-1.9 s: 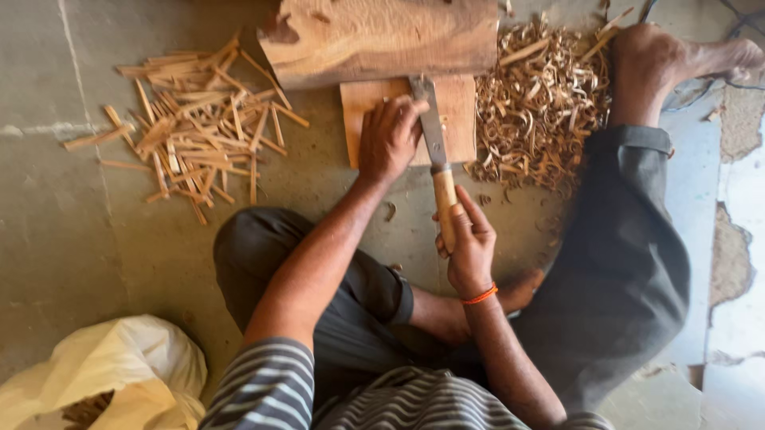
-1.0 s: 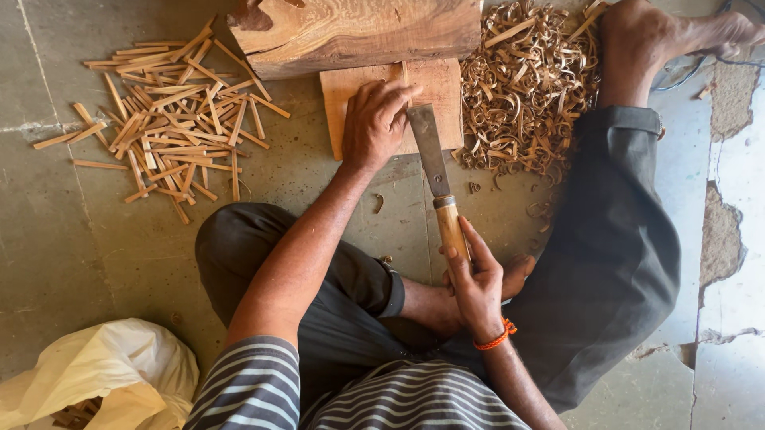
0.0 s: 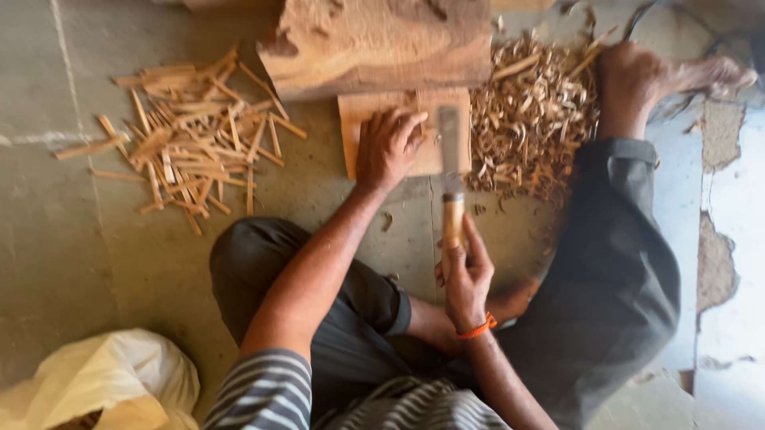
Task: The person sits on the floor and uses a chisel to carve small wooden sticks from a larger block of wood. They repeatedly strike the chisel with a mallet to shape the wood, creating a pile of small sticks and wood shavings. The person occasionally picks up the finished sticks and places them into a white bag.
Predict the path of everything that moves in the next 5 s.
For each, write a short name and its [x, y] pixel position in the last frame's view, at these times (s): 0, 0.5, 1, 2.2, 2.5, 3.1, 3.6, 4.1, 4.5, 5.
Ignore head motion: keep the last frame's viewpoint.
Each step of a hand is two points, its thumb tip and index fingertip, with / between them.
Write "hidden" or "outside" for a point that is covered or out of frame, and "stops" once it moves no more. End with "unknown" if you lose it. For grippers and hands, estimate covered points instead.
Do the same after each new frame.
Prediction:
wooden-handled chisel: [453, 196] [466, 205] [452, 209] [470, 212] [471, 210] [463, 209] [463, 207] [457, 209] [441, 194] [442, 187]
thin wooden stick: [417, 100] [421, 105] [421, 103] [415, 118] [405, 107] [408, 107] [410, 108] [419, 103] [420, 95] [420, 85]
left hand: [421, 138]/[424, 117] [417, 140]/[428, 129] [421, 140]/[429, 121] [410, 116]/[408, 101] [419, 146]/[418, 129] [417, 135]/[410, 131] [416, 133]/[405, 131] [421, 134]/[415, 129] [420, 132]/[423, 126] [420, 134]/[426, 130]
right hand: [452, 239]/[467, 213] [469, 252]/[479, 227] [460, 257]/[470, 230] [474, 257]/[482, 232] [475, 255]/[484, 230] [467, 257]/[477, 230] [467, 256]/[479, 228] [461, 258]/[472, 230] [447, 241]/[457, 216] [446, 234]/[457, 207]

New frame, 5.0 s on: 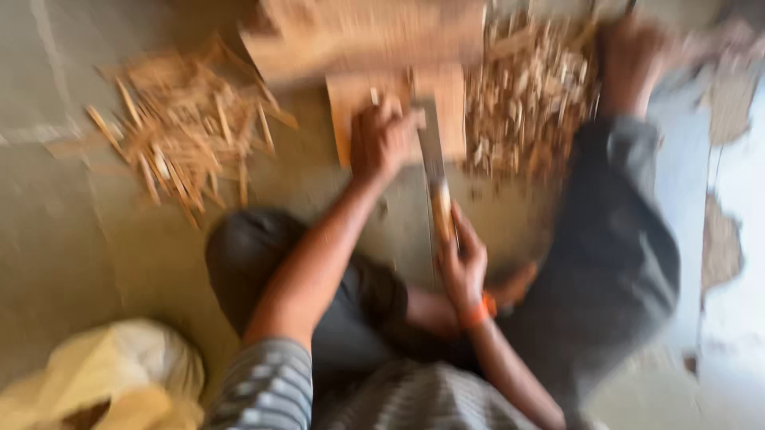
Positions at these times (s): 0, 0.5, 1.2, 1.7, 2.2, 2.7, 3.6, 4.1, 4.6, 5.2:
wooden-handled chisel: [438, 185] [457, 202] [456, 203] [438, 193] [445, 192] [446, 192] [443, 192] [444, 182] [447, 187] [455, 187]
white plastic bag: [110, 382] [110, 382] [110, 382] [110, 382] [110, 382] [110, 382] [135, 371] [72, 422] stops
handful of wooden sticks: hidden hidden hidden hidden hidden hidden hidden [6, 413] [341, 277] [403, 261]
left hand: [415, 133]/[420, 129] [413, 120]/[406, 111] [233, 288]/[225, 285] [110, 324]/[107, 308] [124, 341]/[114, 290] [167, 353]/[173, 329] [171, 342]/[164, 318] [47, 411]/[15, 391] [347, 301]/[356, 257] [278, 261]/[275, 251]
right hand: [442, 231]/[453, 204] [461, 255]/[469, 229] [451, 244]/[463, 213] [443, 230]/[453, 202] [445, 227]/[457, 200] [445, 228]/[453, 200] [443, 225]/[452, 198] [442, 219]/[458, 192] [449, 217]/[460, 192] [462, 227]/[469, 196]

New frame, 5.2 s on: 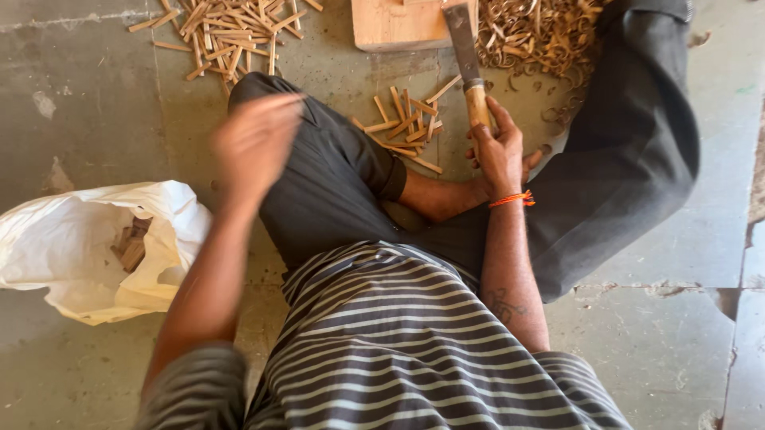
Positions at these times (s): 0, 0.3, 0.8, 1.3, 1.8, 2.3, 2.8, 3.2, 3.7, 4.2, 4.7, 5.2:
wooden-handled chisel: [473, 82] [468, 82] [469, 83] [493, 85] [498, 101] [485, 82] [481, 79] [479, 92] [477, 88] [481, 101] [478, 107] [477, 111]
white plastic bag: [105, 248] [115, 260] [147, 265] [169, 239] [139, 236] [150, 256] [155, 278] stops
handful of wooden sticks: hidden hidden hidden hidden hidden [212, 273] [275, 287] [419, 117] [403, 107] [403, 107] hidden hidden
left hand: [287, 126]/[284, 110] [119, 275]/[123, 281] [173, 240]/[168, 238] [145, 231]/[131, 221] [92, 219]/[68, 205] [183, 258]/[183, 255] [286, 286]/[262, 257] [417, 114]/[420, 98] [368, 108]/[364, 96] [340, 57]/[343, 46] [393, 82]/[400, 81] [389, 68]/[387, 32]
right hand: [477, 126]/[488, 97] [469, 126]/[483, 98] [469, 123]/[485, 95] [492, 132]/[507, 103] [497, 142]/[503, 130] [481, 126]/[498, 100] [479, 120]/[495, 94] [478, 135]/[492, 108] [478, 129]/[493, 105] [482, 138]/[493, 117] [476, 143]/[488, 124] [476, 147]/[487, 130]

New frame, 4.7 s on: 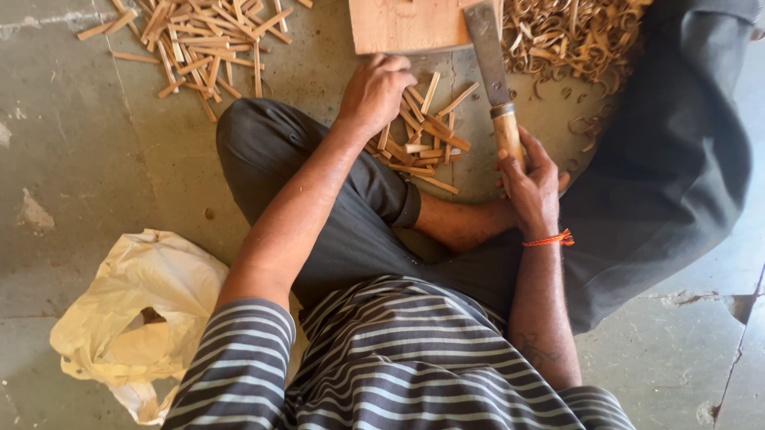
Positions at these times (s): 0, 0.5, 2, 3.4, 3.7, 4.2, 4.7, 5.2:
wooden-handled chisel: [502, 110] [500, 113] [494, 105] [472, 88] [478, 98] [464, 40] [500, 106] [480, 108]
thin wooden stick: hidden [403, 57] outside outside outside outside outside outside
left hand: [400, 78]/[408, 76] [400, 72]/[394, 27] [450, 9]/outside outside [446, 3]/outside [446, 8]/outside [455, 17]/outside [445, 11]/[459, 2]
right hand: [501, 153]/[513, 128] [499, 156]/[511, 133] [495, 158]/[513, 130] [472, 124]/[490, 97] [477, 139]/[496, 115] [470, 96]/[480, 73] [500, 159]/[520, 129] [480, 155]/[499, 127]

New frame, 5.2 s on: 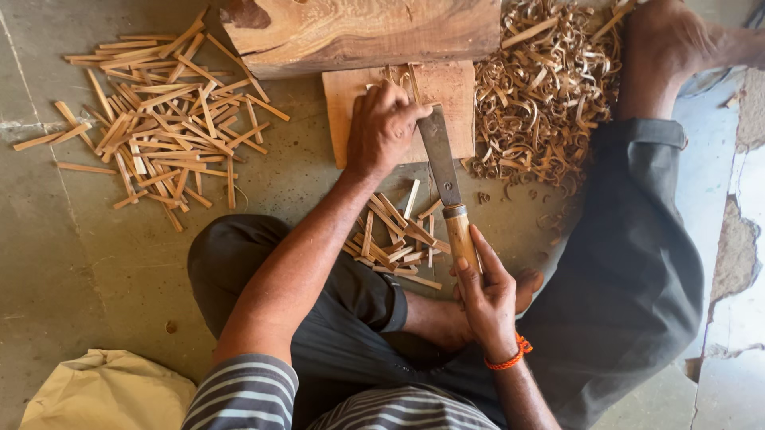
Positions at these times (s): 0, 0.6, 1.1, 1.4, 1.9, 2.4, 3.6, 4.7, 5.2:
wooden-handled chisel: [454, 210] [438, 174] [468, 202] [457, 202] [443, 158] [492, 186] [471, 170] [457, 196] [453, 185]
thin wooden stick: [415, 86] [413, 80] [403, 79] [407, 80] [418, 64] [408, 76] stops
left hand: [412, 112]/[426, 109] [419, 123]/[426, 109] [418, 116]/[411, 101] [411, 110]/[415, 91] [415, 111]/[425, 103] [426, 117]/[421, 101] [417, 108]/[418, 88] [420, 106]/[419, 105] [418, 104]/[418, 87]
right hand: [460, 260]/[474, 226] [446, 217]/[456, 184] [473, 254]/[486, 222] [466, 254]/[479, 223] [443, 210]/[457, 180] [491, 243]/[506, 210] [467, 226]/[477, 193] [467, 249]/[478, 217] [463, 239]/[475, 204]

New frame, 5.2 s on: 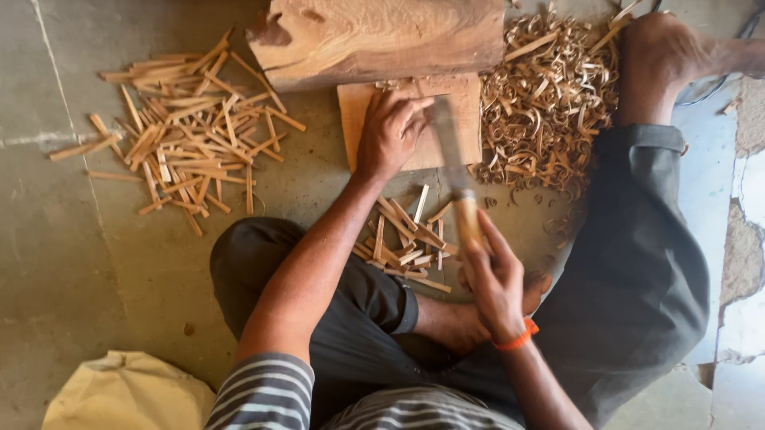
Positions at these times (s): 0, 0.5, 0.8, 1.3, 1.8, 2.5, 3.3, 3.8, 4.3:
wooden-handled chisel: [463, 195] [489, 207] [481, 208] [483, 210] [480, 211] [472, 200] [468, 209] stops
flat wooden strip: [438, 118] [438, 118] [438, 118] hidden hidden [426, 126] [426, 133] stops
thin wooden stick: hidden hidden hidden hidden hidden hidden [428, 181] [417, 133] [409, 94]
left hand: [429, 117]/[430, 101] [339, 100]/[327, 94] [395, 79]/[383, 78] [466, 98]/[469, 65] [403, 100]/[403, 102] [413, 125]/[414, 112] [428, 194]/[427, 167] [422, 146]/[426, 135] [416, 124]/[420, 116]
right hand: [472, 246]/[483, 213] [492, 253]/[503, 225] [483, 254]/[493, 224] [482, 252]/[492, 222] [480, 256]/[489, 226] [476, 246]/[483, 218] [472, 252]/[479, 226] stops

